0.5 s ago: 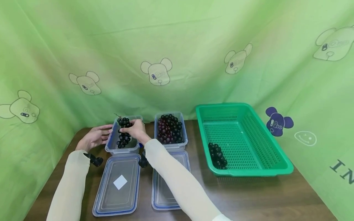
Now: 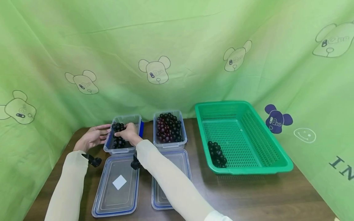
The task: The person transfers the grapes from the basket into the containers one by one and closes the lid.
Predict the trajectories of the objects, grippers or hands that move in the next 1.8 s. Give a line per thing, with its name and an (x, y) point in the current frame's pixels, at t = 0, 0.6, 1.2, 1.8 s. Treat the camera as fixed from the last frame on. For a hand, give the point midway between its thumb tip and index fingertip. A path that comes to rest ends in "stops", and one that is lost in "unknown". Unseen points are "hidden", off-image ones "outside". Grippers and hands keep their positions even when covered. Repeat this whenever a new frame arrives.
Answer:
right hand: (128, 131) (127, 136) (126, 134) (134, 113)

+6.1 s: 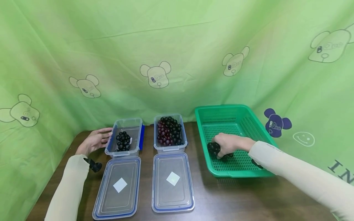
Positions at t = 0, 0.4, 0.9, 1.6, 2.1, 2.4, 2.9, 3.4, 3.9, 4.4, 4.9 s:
bunch of black grapes: (216, 150) (218, 148) (219, 143) (218, 128) (204, 115) (191, 112) (164, 109) (140, 121) (133, 127) (127, 128) (125, 130)
right hand: (223, 150) (225, 148) (226, 143) (225, 125) (212, 113) (199, 110) (172, 108) (149, 117) (141, 124) (135, 127) (133, 134)

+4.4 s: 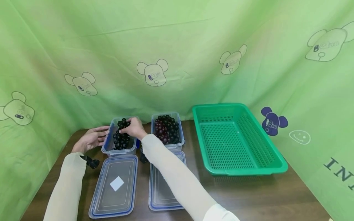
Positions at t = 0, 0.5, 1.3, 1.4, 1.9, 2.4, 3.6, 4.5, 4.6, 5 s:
bunch of black grapes: (124, 126) (122, 128) (130, 132) stops
left hand: (120, 129) (120, 129) (120, 129) (120, 129) (121, 129) (120, 129) (152, 162) (160, 173) (160, 174) (159, 176)
right hand: (132, 126) (131, 132) (139, 124) (139, 122) (144, 112) (158, 120) (183, 162) (195, 169) (197, 176) (199, 178)

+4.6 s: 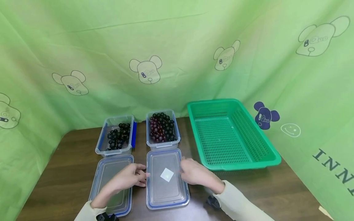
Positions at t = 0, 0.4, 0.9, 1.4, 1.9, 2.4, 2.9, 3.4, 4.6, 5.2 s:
clear plastic lid with blue trim: (167, 176) (167, 177) (167, 177) (166, 177) (166, 176) (164, 170) (164, 151) (162, 133) (160, 118) (158, 112)
left hand: (157, 172) (156, 174) (155, 175) (154, 175) (152, 173) (151, 166) (151, 147) (149, 130) (152, 117) (150, 113)
right hand: (194, 172) (196, 174) (195, 175) (196, 177) (196, 174) (189, 161) (191, 139) (188, 122) (183, 113) (183, 107)

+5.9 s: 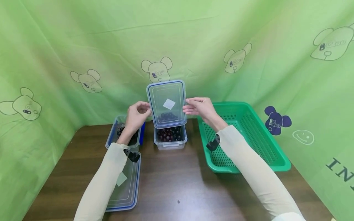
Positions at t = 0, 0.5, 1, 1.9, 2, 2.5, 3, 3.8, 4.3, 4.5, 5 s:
clear plastic lid with blue trim: (168, 104) (169, 109) (170, 113) (170, 122) (170, 123) (170, 124) stops
left hand: (160, 108) (159, 111) (161, 115) (166, 121) stops
right hand: (195, 100) (194, 104) (193, 111) (191, 123) stops

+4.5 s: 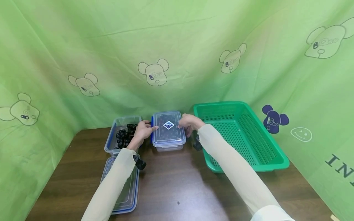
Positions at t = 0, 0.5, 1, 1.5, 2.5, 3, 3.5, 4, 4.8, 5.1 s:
left hand: (163, 124) (164, 124) (165, 124) (165, 124) (165, 125) (165, 125) (164, 125) (140, 127) (112, 165) (111, 171)
right hand: (190, 125) (189, 126) (189, 125) (189, 125) (190, 123) (189, 125) (187, 125) (166, 126) (149, 172) (147, 176)

